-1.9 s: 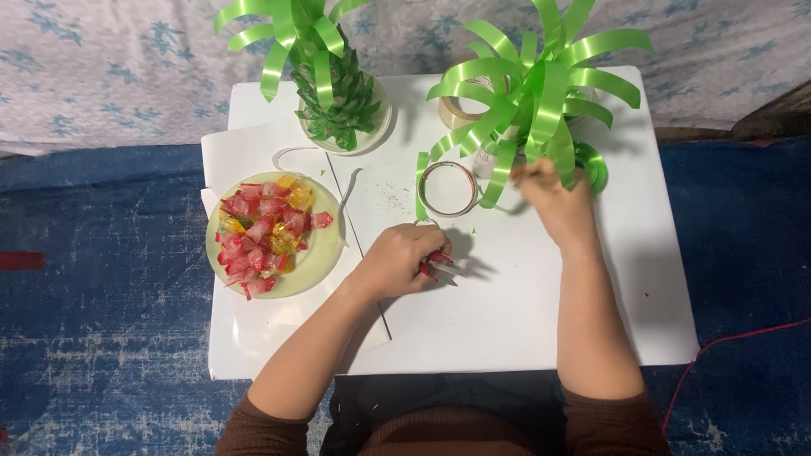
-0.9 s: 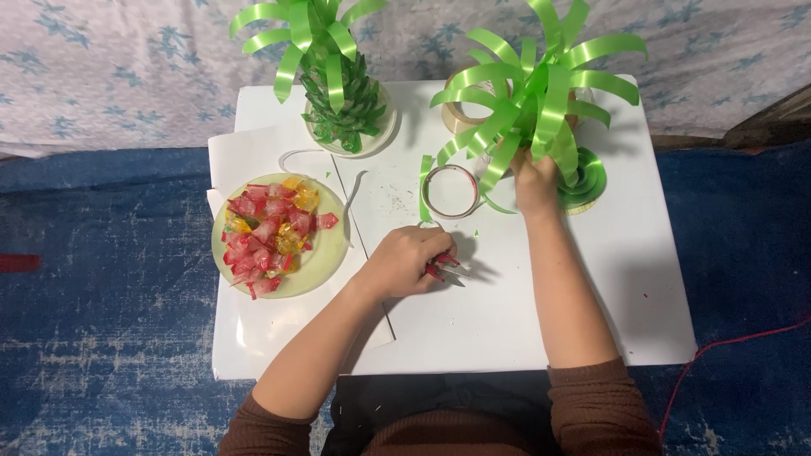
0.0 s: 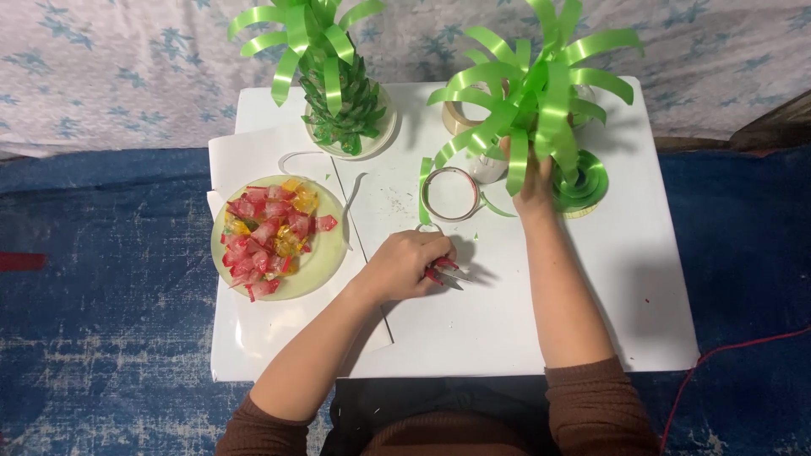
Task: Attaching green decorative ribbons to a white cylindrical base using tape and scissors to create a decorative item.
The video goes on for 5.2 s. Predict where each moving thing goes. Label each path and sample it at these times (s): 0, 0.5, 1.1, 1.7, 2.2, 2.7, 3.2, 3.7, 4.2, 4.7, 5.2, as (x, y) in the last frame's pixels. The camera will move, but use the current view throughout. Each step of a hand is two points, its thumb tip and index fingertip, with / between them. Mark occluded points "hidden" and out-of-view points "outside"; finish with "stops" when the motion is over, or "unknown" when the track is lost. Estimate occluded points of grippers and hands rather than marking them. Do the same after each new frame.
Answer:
white cylinder with green ribbon leaves: (525, 110) (520, 111) (523, 110) (525, 113) (519, 111) (521, 110) (519, 111) (511, 107) (506, 107) stops
right hand: (517, 154)/(505, 132) (504, 147)/(497, 152) (484, 141)/(500, 140) (492, 144)/(508, 134) (496, 114)/(501, 118) (484, 142)/(501, 129) (465, 149)/(497, 130) (491, 156)/(517, 132) (511, 135)/(518, 122) (503, 132)/(504, 107) (505, 110)/(488, 126)

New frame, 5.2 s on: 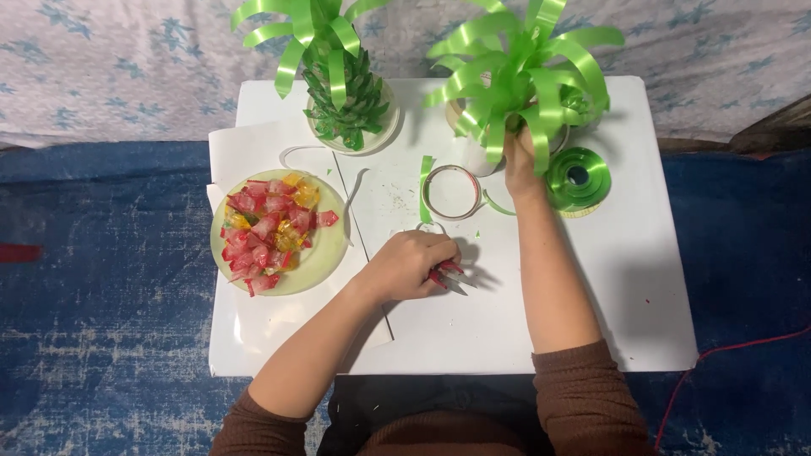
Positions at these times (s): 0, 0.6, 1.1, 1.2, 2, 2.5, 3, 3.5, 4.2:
small red-handled scissors: (445, 275) (447, 276) (447, 275) (448, 275) (445, 271) (409, 217) (400, 203) (390, 192) (424, 215)
short green ribbon piece: (498, 206) (498, 206) (498, 206) (498, 206) (493, 191) (468, 189) (469, 203) (487, 239) (487, 251)
left hand: (450, 268)/(450, 267) (449, 268)/(452, 267) (449, 267)/(453, 267) (450, 268)/(454, 266) (453, 268)/(450, 267) (428, 210)/(436, 225) (418, 198)/(428, 207) (402, 189)/(422, 204) (433, 221)/(441, 217)
right hand: (508, 107)/(491, 123) (476, 134)/(509, 101) (480, 163)/(533, 100) (497, 168)/(570, 109) (495, 204)/(500, 198) (468, 188)/(466, 185) (476, 217)/(475, 204) (496, 241)/(488, 239) (540, 171)/(621, 125)

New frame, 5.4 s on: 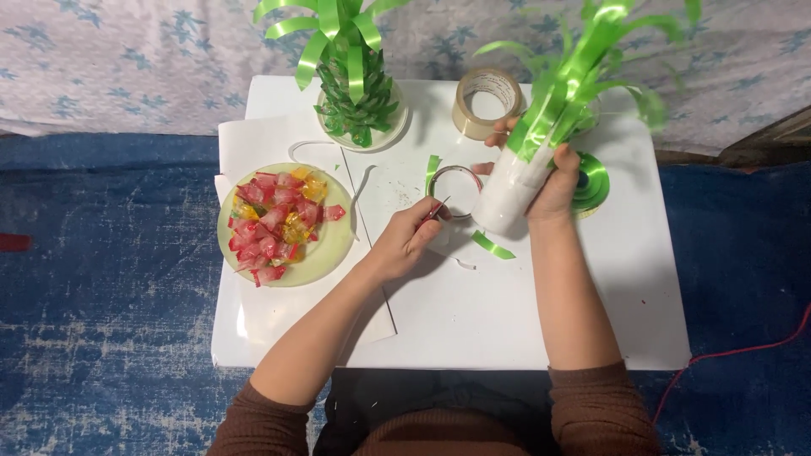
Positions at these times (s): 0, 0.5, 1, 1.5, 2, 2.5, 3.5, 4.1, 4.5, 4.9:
white cylinder with green ribbon leaves: (542, 132) (497, 161) (486, 173) (491, 160) (484, 167) (483, 167) (493, 173) (498, 176) (505, 171) (487, 177)
small red-handled scissors: (433, 213) (442, 241) (447, 243) (451, 242) (450, 242) (435, 239) (447, 250) (447, 254) (453, 255) (448, 246)
left hand: (443, 219)/(451, 216) (458, 252)/(456, 193) (461, 251)/(457, 196) (470, 256)/(455, 187) (473, 254)/(460, 188) (468, 249)/(461, 184) (467, 257)/(460, 196) (469, 258)/(471, 203) (465, 256)/(466, 199) (465, 249)/(463, 196)
right hand: (571, 148)/(510, 118) (510, 192)/(455, 147) (494, 209)/(442, 164) (516, 189)/(457, 151) (488, 192)/(460, 157) (485, 188)/(461, 160) (475, 205)/(475, 181) (474, 224)/(470, 187) (502, 229)/(469, 174) (505, 208)/(450, 175)

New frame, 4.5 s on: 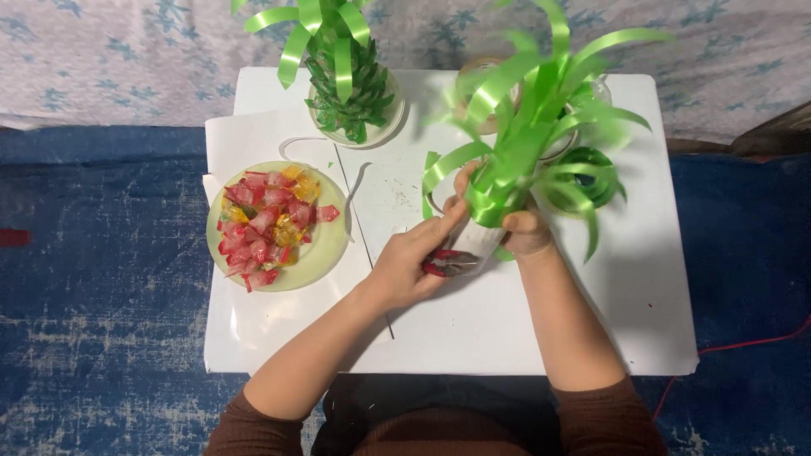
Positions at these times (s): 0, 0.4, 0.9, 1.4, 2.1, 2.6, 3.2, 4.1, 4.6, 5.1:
white cylinder with green ribbon leaves: (504, 174) (485, 180) (505, 167) (546, 144) (539, 136) (516, 140) (512, 140) (471, 168) stops
small red-handled scissors: (449, 262) (443, 253) (440, 251) (419, 229) (419, 226) (440, 226) (439, 220) (449, 178) stops
left hand: (462, 263)/(462, 204) (461, 256)/(459, 200) (452, 253)/(439, 193) (435, 227)/(414, 168) (440, 227)/(445, 201) (454, 238)/(433, 222) (454, 235)/(442, 206) (452, 203)/(395, 161) (455, 207)/(396, 162) (460, 208)/(404, 161)
right hand: (500, 236)/(466, 176) (505, 213)/(447, 176) (486, 204)/(483, 167) (553, 164)/(525, 118) (552, 174)/(517, 131) (507, 159)/(522, 128) (512, 165)/(516, 125) (479, 202)/(476, 162) (484, 202)/(476, 166) (486, 204)/(477, 166)

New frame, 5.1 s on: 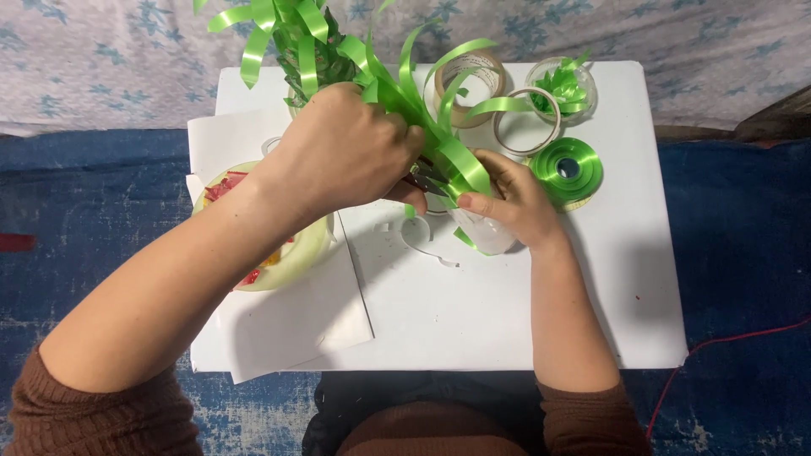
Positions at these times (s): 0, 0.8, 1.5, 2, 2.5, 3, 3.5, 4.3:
white cylinder with green ribbon leaves: (449, 162) (454, 166) (456, 163) (485, 164) (477, 162) (476, 172) (469, 173) (466, 163)
small red-handled scissors: (424, 176) (426, 182) (431, 171) (391, 183) (433, 247) (438, 199) (447, 210) (438, 199)
left hand: (432, 203)/(372, 157) (436, 198)/(371, 166) (431, 198)/(386, 145) (404, 223)/(350, 149) (422, 284)/(368, 203) (440, 208)/(385, 173) (440, 221)/(385, 186) (431, 240)/(347, 180)
right hand: (459, 198)/(452, 160) (453, 203)/(449, 173) (467, 190)/(453, 154) (499, 212)/(480, 163) (491, 190)/(455, 173) (487, 217)/(463, 192) (466, 218)/(444, 200) (459, 195)/(464, 149)

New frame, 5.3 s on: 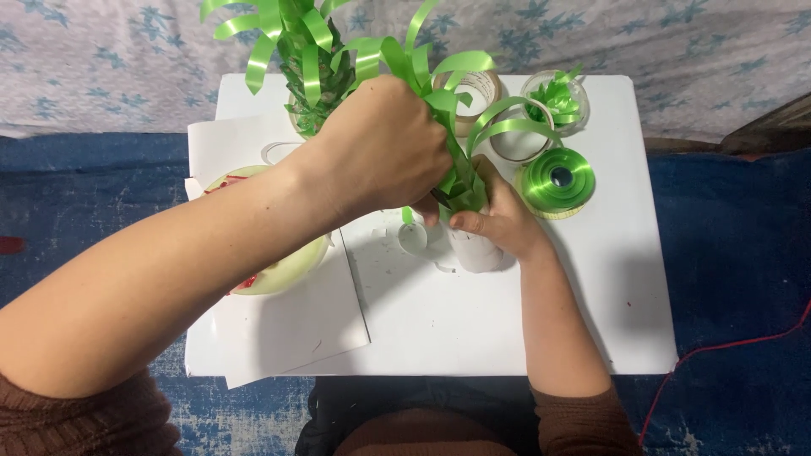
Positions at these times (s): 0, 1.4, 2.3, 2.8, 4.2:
left hand: (443, 209)/(380, 178) (443, 207)/(377, 171) (444, 193)/(385, 179) (441, 202)/(383, 169) (437, 170)/(389, 168)
right hand: (453, 218)/(460, 182) (477, 222)/(435, 198) (471, 228)/(435, 221) (472, 207)/(445, 190) (462, 223)/(435, 192)

